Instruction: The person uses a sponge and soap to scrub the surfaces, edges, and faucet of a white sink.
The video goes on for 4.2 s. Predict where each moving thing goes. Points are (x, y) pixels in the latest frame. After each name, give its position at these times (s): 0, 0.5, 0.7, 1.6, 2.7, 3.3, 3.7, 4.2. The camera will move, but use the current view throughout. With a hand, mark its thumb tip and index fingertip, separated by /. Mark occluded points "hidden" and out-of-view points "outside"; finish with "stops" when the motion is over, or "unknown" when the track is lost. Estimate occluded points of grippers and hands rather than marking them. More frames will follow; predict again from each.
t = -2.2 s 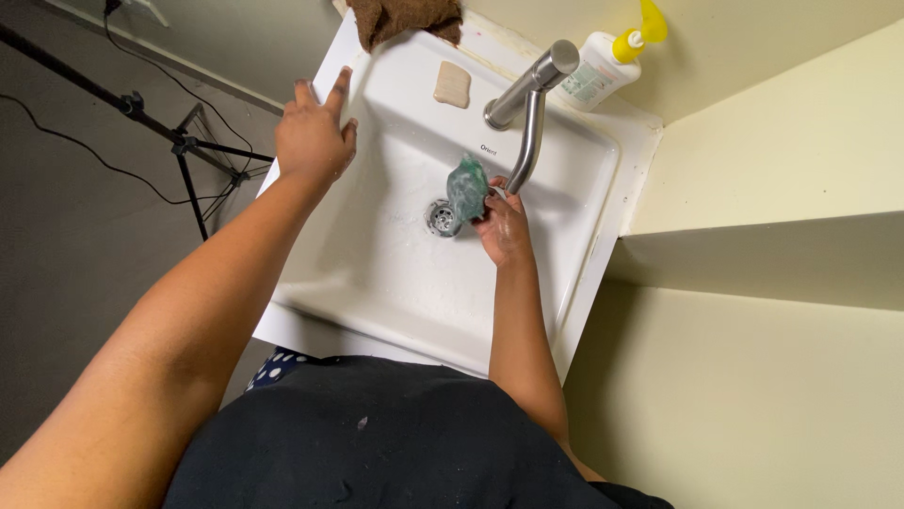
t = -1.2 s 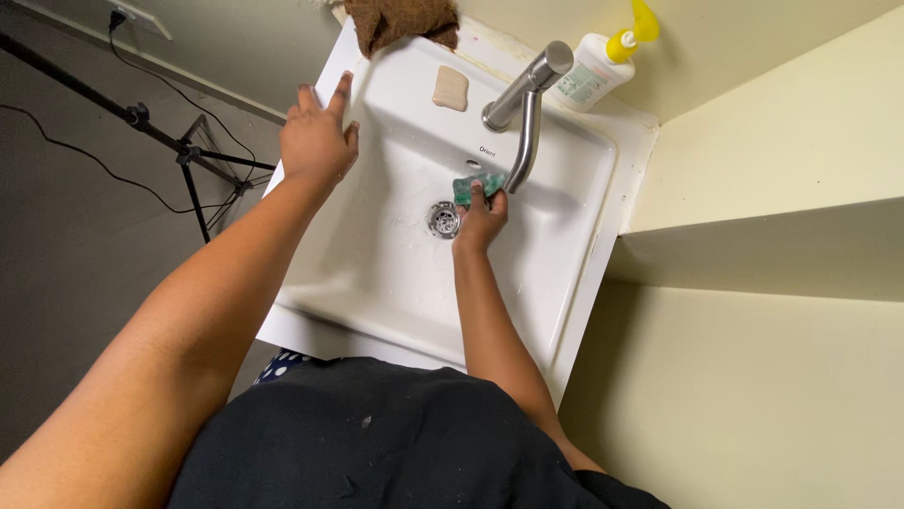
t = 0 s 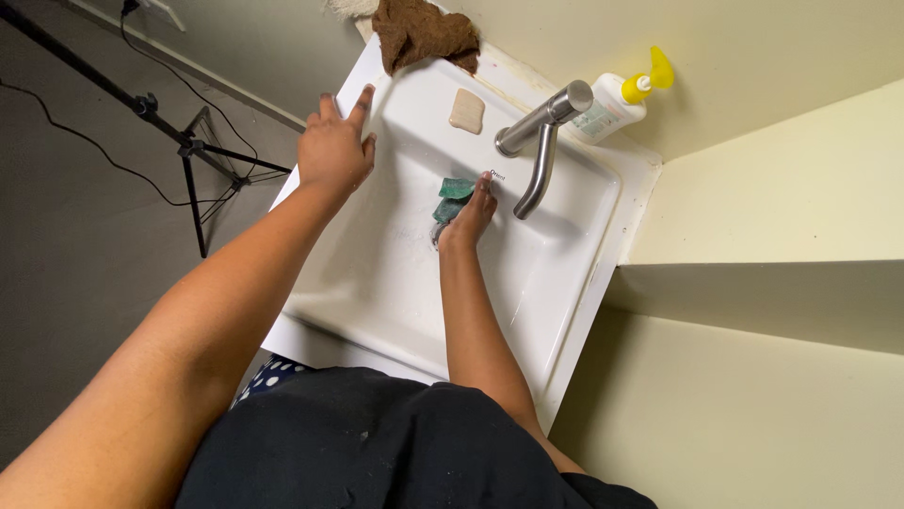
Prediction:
green scouring sponge: (453, 198) (468, 203) (472, 202) (479, 197) (477, 223) (467, 192) (503, 241) (524, 127)
left hand: (370, 139)/(368, 87) (370, 139)/(366, 88) (371, 138)/(367, 87) (370, 135)/(366, 83) (370, 134)/(366, 82) (368, 134)/(366, 82) (369, 130)/(367, 77) (494, 169)/(498, 145)
right hand: (485, 181)/(485, 185) (474, 201)/(483, 190) (472, 211)/(482, 188) (475, 193)/(477, 186) (479, 207)/(484, 209) (469, 192)/(476, 184) (519, 229)/(509, 216) (529, 115)/(554, 128)

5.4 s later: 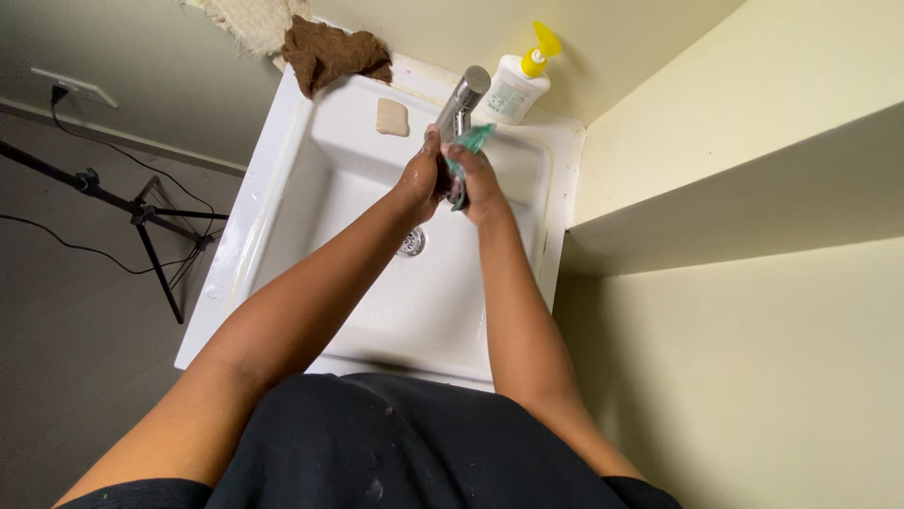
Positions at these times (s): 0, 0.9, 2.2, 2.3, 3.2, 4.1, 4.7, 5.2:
green scouring sponge: (468, 147) (481, 109) (472, 112) (465, 139) (426, 224) (449, 173) (432, 229) (455, 223)
left hand: (431, 124)/(462, 152) (447, 137)/(465, 171) (442, 166)/(450, 178) (429, 157)/(434, 169) (433, 223)/(425, 205) (406, 180)/(403, 189) (447, 143)/(450, 153) (476, 161)/(464, 180)
right hand: (445, 145)/(442, 150) (456, 101)/(466, 117) (446, 117)/(456, 134) (448, 109)/(447, 133) (418, 227)/(427, 207) (459, 132)/(448, 148) (431, 215)/(443, 218) (468, 192)/(456, 188)

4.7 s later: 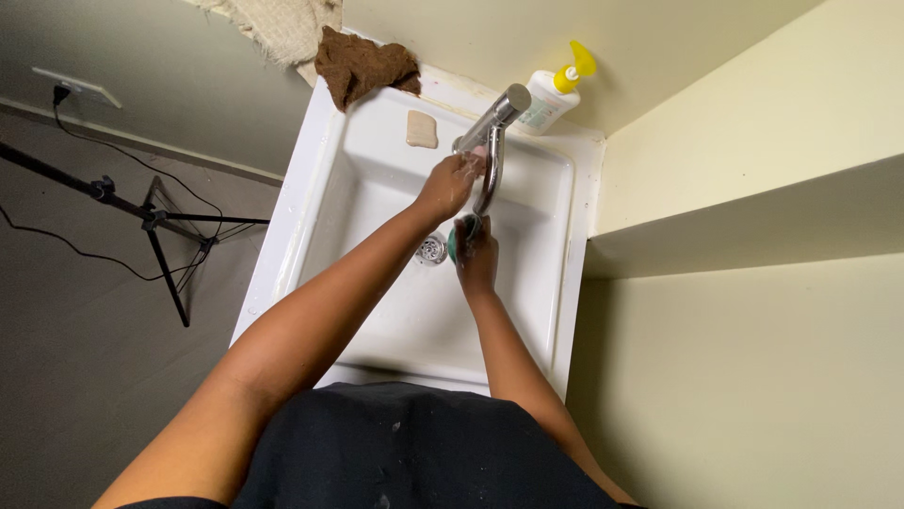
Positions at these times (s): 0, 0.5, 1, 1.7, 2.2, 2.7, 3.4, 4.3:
green scouring sponge: (462, 236) (484, 231) (486, 240) (495, 244) (506, 240) (518, 241) (522, 244) (479, 94)
left hand: (483, 154)/(483, 163) (512, 172)/(498, 190) (514, 175)/(499, 195) (511, 187)/(503, 211) (482, 198)/(497, 206) (475, 206)/(485, 219) (481, 220)/(479, 214) (492, 147)/(490, 188)
right hand: (462, 223)/(473, 226) (498, 200)/(486, 197) (503, 225)/(492, 224) (516, 236)/(510, 232) (519, 231)/(515, 220) (535, 237)/(532, 233) (538, 240)/(534, 235) (465, 83)/(486, 95)

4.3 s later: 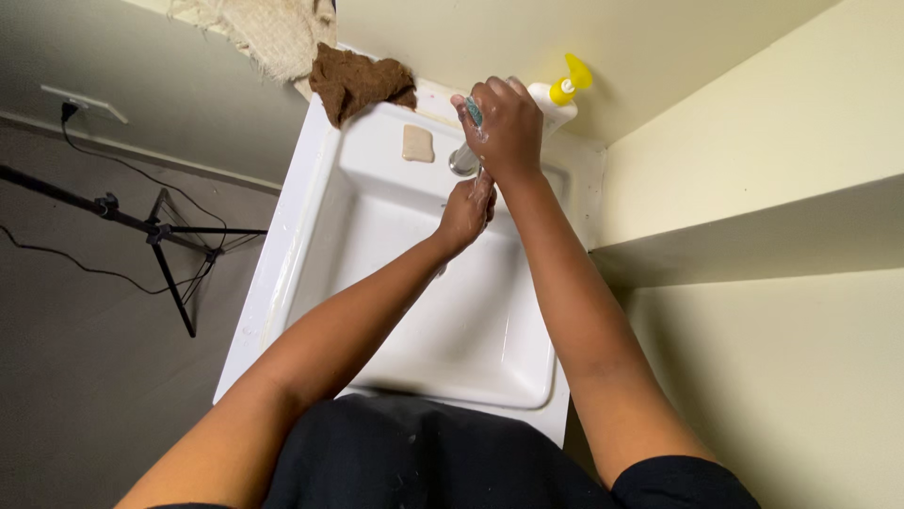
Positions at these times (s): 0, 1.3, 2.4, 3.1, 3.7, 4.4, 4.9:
green scouring sponge: (473, 113) (486, 109) (453, 168) (479, 132) (474, 171) (482, 151) (480, 148)
left hand: (488, 165)/(487, 206) (466, 162)/(474, 210) (437, 212)/(440, 243) (463, 135)/(465, 128) (470, 157)/(473, 145) (497, 167)/(487, 144) (499, 159)/(492, 130)
right hand: (459, 103)/(480, 114) (472, 111)/(489, 96) (508, 131)/(475, 137) (535, 114)/(490, 115) (489, 69)/(476, 105) (500, 71)/(486, 95) (501, 67)/(484, 94)

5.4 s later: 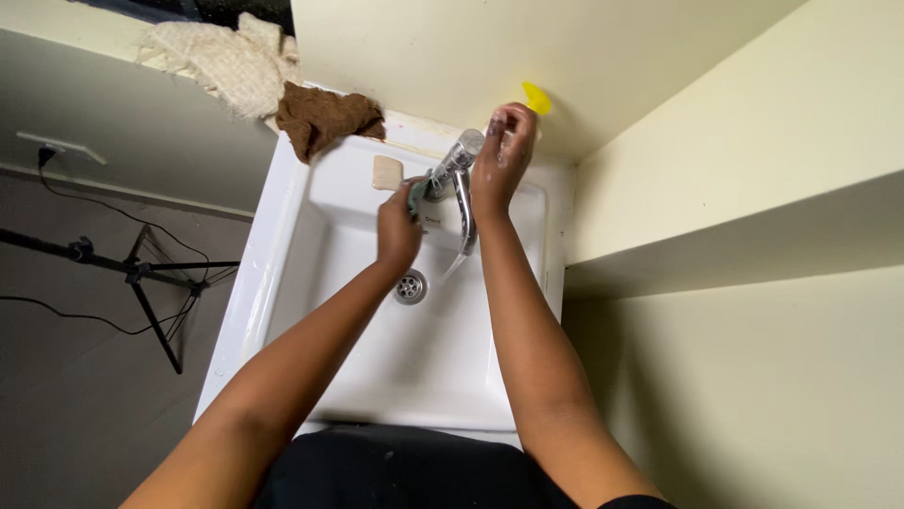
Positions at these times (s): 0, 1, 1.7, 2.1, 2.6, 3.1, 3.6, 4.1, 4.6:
green scouring sponge: (418, 195) (338, 326) stops
white soap bottle with yellow pump: (533, 124) (513, 343) (394, 407) (379, 397) (363, 388) (337, 376) (342, 382) (326, 396) (312, 385)
left hand: (410, 222)/(419, 184) (390, 310)/(372, 273) (428, 358)/(418, 344) (425, 355)/(416, 344) (423, 364)/(417, 350) (410, 334)/(405, 322) (406, 337)/(405, 329) (402, 340)/(403, 325) (381, 316)/(394, 318)
right hand: (492, 116)/(485, 119) (521, 266)/(586, 247) (438, 292)/(461, 265) (432, 291)/(462, 263) (422, 285)/(440, 262) (403, 262)/(419, 240) (412, 256)/(422, 237) (420, 247)/(404, 291) (410, 241)/(392, 278)

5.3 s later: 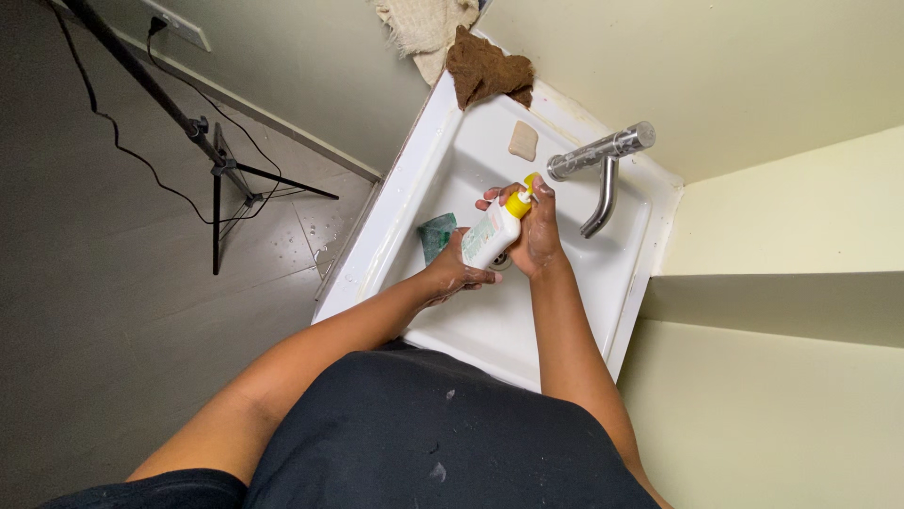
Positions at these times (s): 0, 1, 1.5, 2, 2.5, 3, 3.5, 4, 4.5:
white soap bottle with yellow pump: (492, 235) (505, 244) (529, 252) (546, 244) (584, 215) (586, 221) (649, 214) (632, 124) (621, 128)
left hand: (499, 280)/(478, 235) (509, 286)/(483, 238) (532, 295)/(511, 241) (551, 288)/(525, 239) (592, 261)/(556, 210) (594, 266)/(554, 217) (595, 280)/(576, 192) (460, 242)/(452, 192) (440, 205)/(438, 228)
right hand: (542, 177)/(509, 205) (572, 198)/(526, 221) (581, 205)/(554, 222) (608, 199)/(572, 217) (667, 158)/(613, 187) (670, 161)/(629, 192) (646, 219)/(671, 198) (615, 136)/(650, 118) (631, 164)/(673, 150)

